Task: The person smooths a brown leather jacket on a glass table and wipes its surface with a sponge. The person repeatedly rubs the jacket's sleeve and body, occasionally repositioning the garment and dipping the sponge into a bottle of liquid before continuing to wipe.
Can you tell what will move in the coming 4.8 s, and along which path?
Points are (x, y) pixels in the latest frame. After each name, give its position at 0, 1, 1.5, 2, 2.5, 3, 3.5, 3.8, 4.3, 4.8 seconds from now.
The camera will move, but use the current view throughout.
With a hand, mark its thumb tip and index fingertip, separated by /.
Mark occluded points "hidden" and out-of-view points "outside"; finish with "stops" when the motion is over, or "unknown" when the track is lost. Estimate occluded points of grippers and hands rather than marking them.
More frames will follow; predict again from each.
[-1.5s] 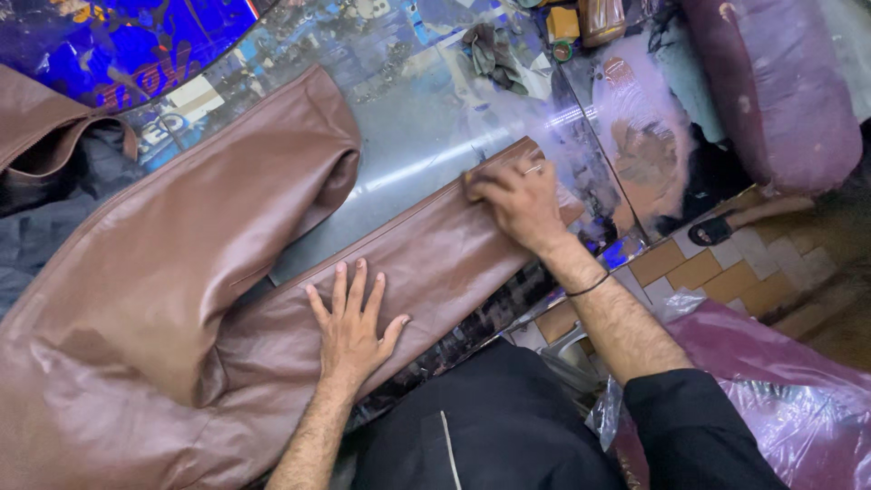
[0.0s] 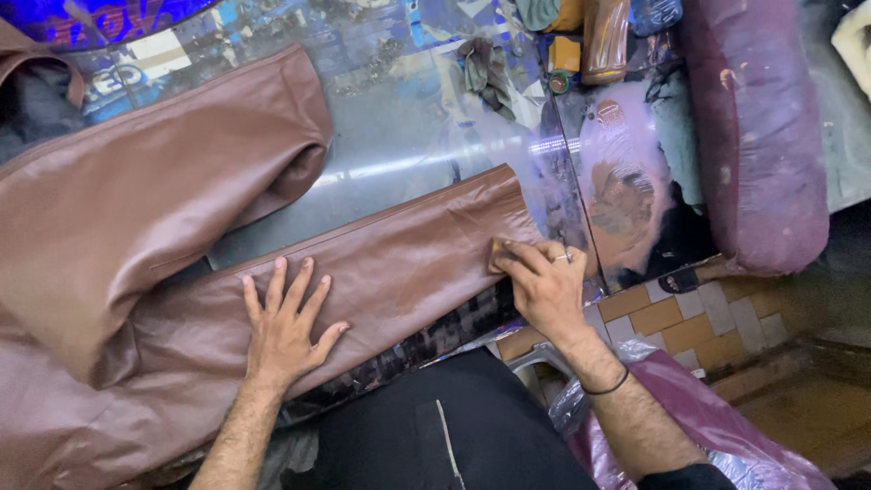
small brown-stained yellow sponge: (499, 255) (618, 179) (632, 188) (595, 226) (383, 244) (388, 223) (319, 225) (353, 206) (366, 208) (328, 228)
left hand: (345, 327)/(327, 279) (359, 332)/(338, 290) (353, 327)/(330, 285) (317, 331)/(306, 287) (267, 340)/(260, 282) (248, 336)/(245, 273) (243, 333)/(241, 271) (234, 321)/(233, 269) (212, 261)/(204, 232) (220, 259)/(213, 238)
right hand: (529, 261)/(515, 252) (621, 173)/(618, 162) (641, 200)/(636, 188) (584, 228)/(595, 210) (402, 255)/(391, 240) (376, 240)/(370, 224) (355, 234)/(345, 217) (375, 224)/(366, 205) (387, 223)/(371, 215) (355, 243)/(337, 229)

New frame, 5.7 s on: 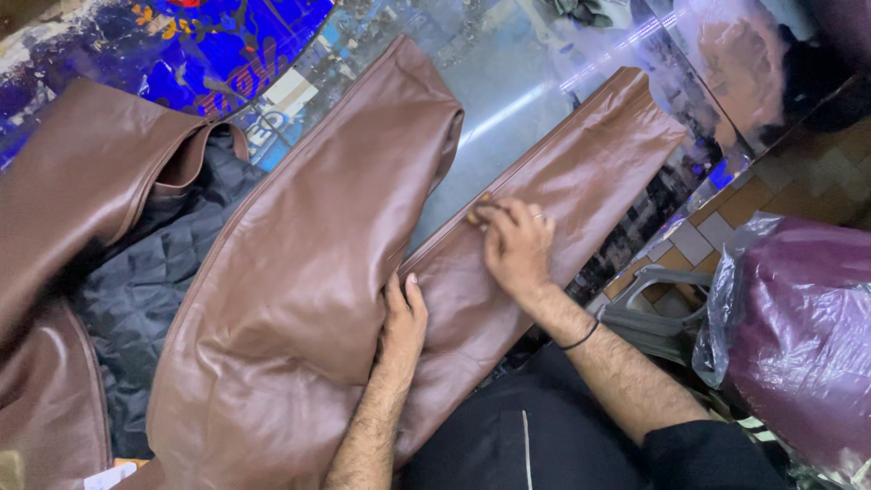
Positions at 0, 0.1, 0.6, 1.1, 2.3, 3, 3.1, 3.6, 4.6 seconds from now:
small brown-stained yellow sponge: (479, 212) (440, 260) (531, 177) (484, 258) (454, 277) (546, 203) (552, 203) (492, 263) (476, 239)
left hand: (412, 281)/(394, 269) (411, 281)/(393, 270) (432, 297)/(420, 268) (473, 330)/(434, 287) (473, 330)/(431, 291) (476, 333)/(445, 293) (478, 336)/(450, 294) (487, 345)/(457, 300) (491, 340)/(487, 328)
right hand: (484, 237)/(468, 225) (469, 256)/(452, 247) (553, 187)/(539, 182) (515, 253)/(502, 253) (486, 262)/(472, 258) (566, 213)/(554, 204) (571, 214)/(556, 208) (525, 252)/(509, 255) (514, 227)/(490, 228)

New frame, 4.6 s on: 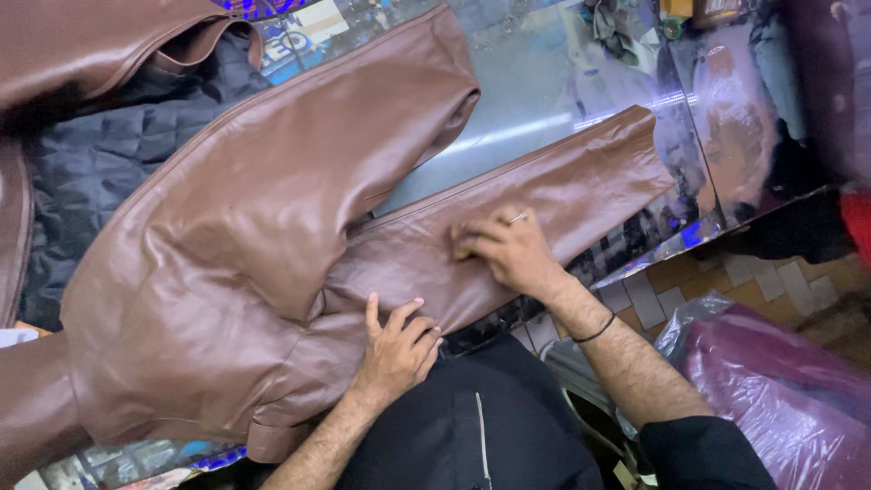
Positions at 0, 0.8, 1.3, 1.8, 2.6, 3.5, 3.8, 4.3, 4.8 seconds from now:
small brown-stained yellow sponge: (460, 242) (549, 208) (480, 284) (664, 180) (795, 102) (594, 238) (561, 252) (505, 281) (573, 242)
left hand: (438, 343)/(438, 330) (462, 321)/(428, 278) (464, 312)/(433, 275) (473, 323)/(443, 283) (492, 326)/(457, 287) (488, 325)/(459, 279) (482, 333)/(453, 281) (475, 334)/(446, 278) (473, 336)/(438, 277)
right hand: (500, 244)/(477, 236) (558, 225)/(546, 219) (501, 277)/(481, 276) (683, 187)/(676, 176) (806, 100)/(808, 84) (627, 232)/(621, 230) (588, 253)/(576, 251) (529, 279)/(515, 280) (571, 250)/(557, 253)

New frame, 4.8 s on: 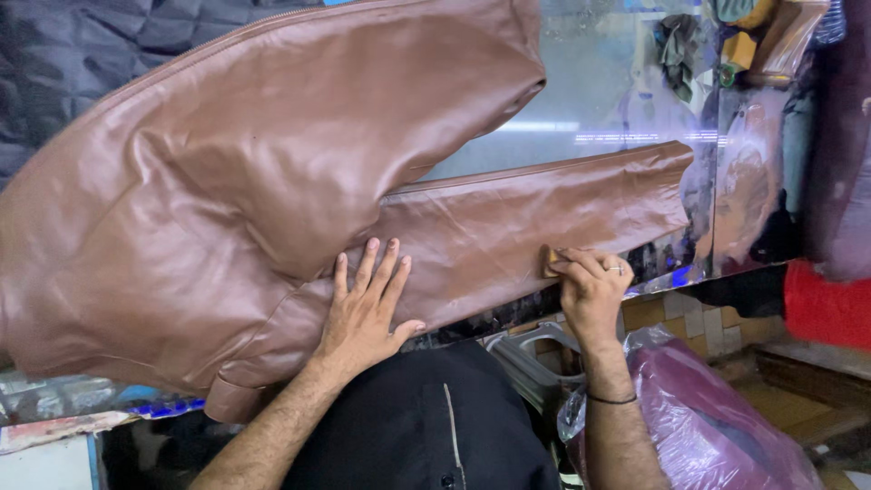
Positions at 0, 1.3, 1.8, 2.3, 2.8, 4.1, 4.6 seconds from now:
small brown-stained yellow sponge: (553, 261) (483, 286) (510, 222) (506, 269) (538, 274) (466, 287) (567, 262)
left hand: (423, 329)/(404, 257) (419, 327)/(400, 255) (419, 328)/(402, 257) (427, 320)/(416, 258) stops
right hand: (548, 268)/(533, 268) (521, 288)/(505, 281) (505, 254)/(490, 243) (529, 284)/(511, 270) (554, 294)/(539, 279) (486, 306)/(468, 295) (581, 277)/(567, 268)

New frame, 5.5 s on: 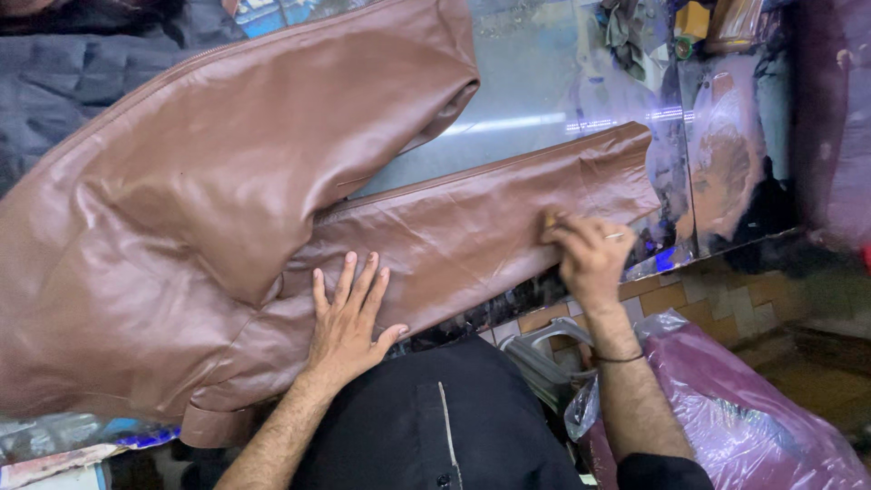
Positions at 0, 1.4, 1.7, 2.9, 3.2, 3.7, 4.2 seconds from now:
small brown-stained yellow sponge: (551, 225) (544, 207) (614, 198) (745, 111) (730, 153) (711, 204) (442, 250)
left hand: (404, 330)/(383, 269) (413, 326)/(388, 268) (384, 304)/(353, 259) (400, 320)/(367, 293) (382, 319)/(351, 294) (369, 320)/(376, 291) (292, 303)/(281, 253)
right hand: (562, 240)/(550, 235) (563, 219)/(554, 210) (619, 214)/(614, 201) (759, 124)/(753, 111) (736, 164)/(734, 151) (698, 206)/(712, 192) (444, 265)/(447, 245)

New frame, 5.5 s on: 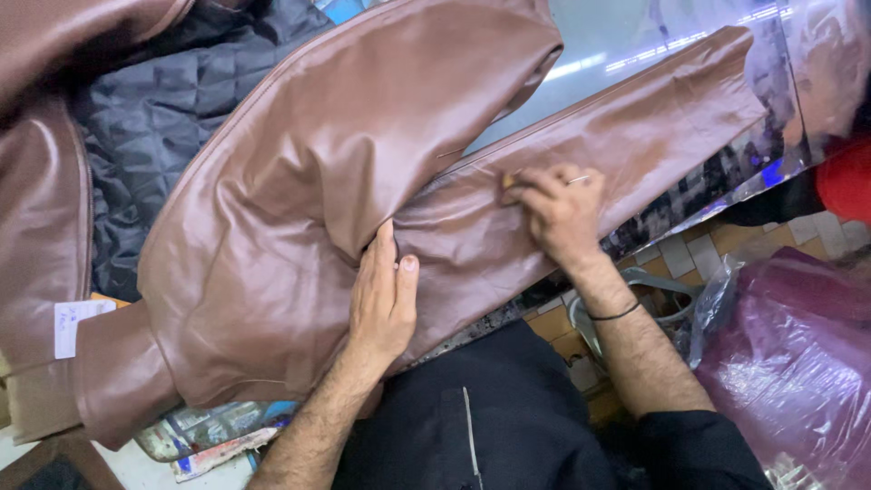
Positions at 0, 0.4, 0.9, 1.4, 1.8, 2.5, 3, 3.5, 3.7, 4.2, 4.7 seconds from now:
small brown-stained yellow sponge: (512, 186) (531, 146) (467, 208) (464, 184) (483, 200) (425, 225) (495, 203) (429, 214) (426, 253) (482, 199) (433, 215)
left hand: (408, 262)/(385, 221) (408, 260)/(385, 221) (410, 258)/(389, 220) (404, 255)/(387, 219) (402, 254)/(385, 220) (408, 252)/(390, 220) (402, 248)/(400, 219) (400, 245)/(378, 212) (401, 245)/(381, 213) (418, 247)/(393, 212) (407, 252)/(381, 216)
right hand: (516, 200)/(501, 199) (519, 178)/(507, 167) (496, 219)/(483, 202) (480, 196)/(470, 182) (487, 222)/(474, 209) (459, 220)/(442, 217) (498, 224)/(476, 220) (453, 232)/(431, 229) (459, 250)/(437, 248) (481, 225)/(466, 213) (441, 231)/(429, 225)

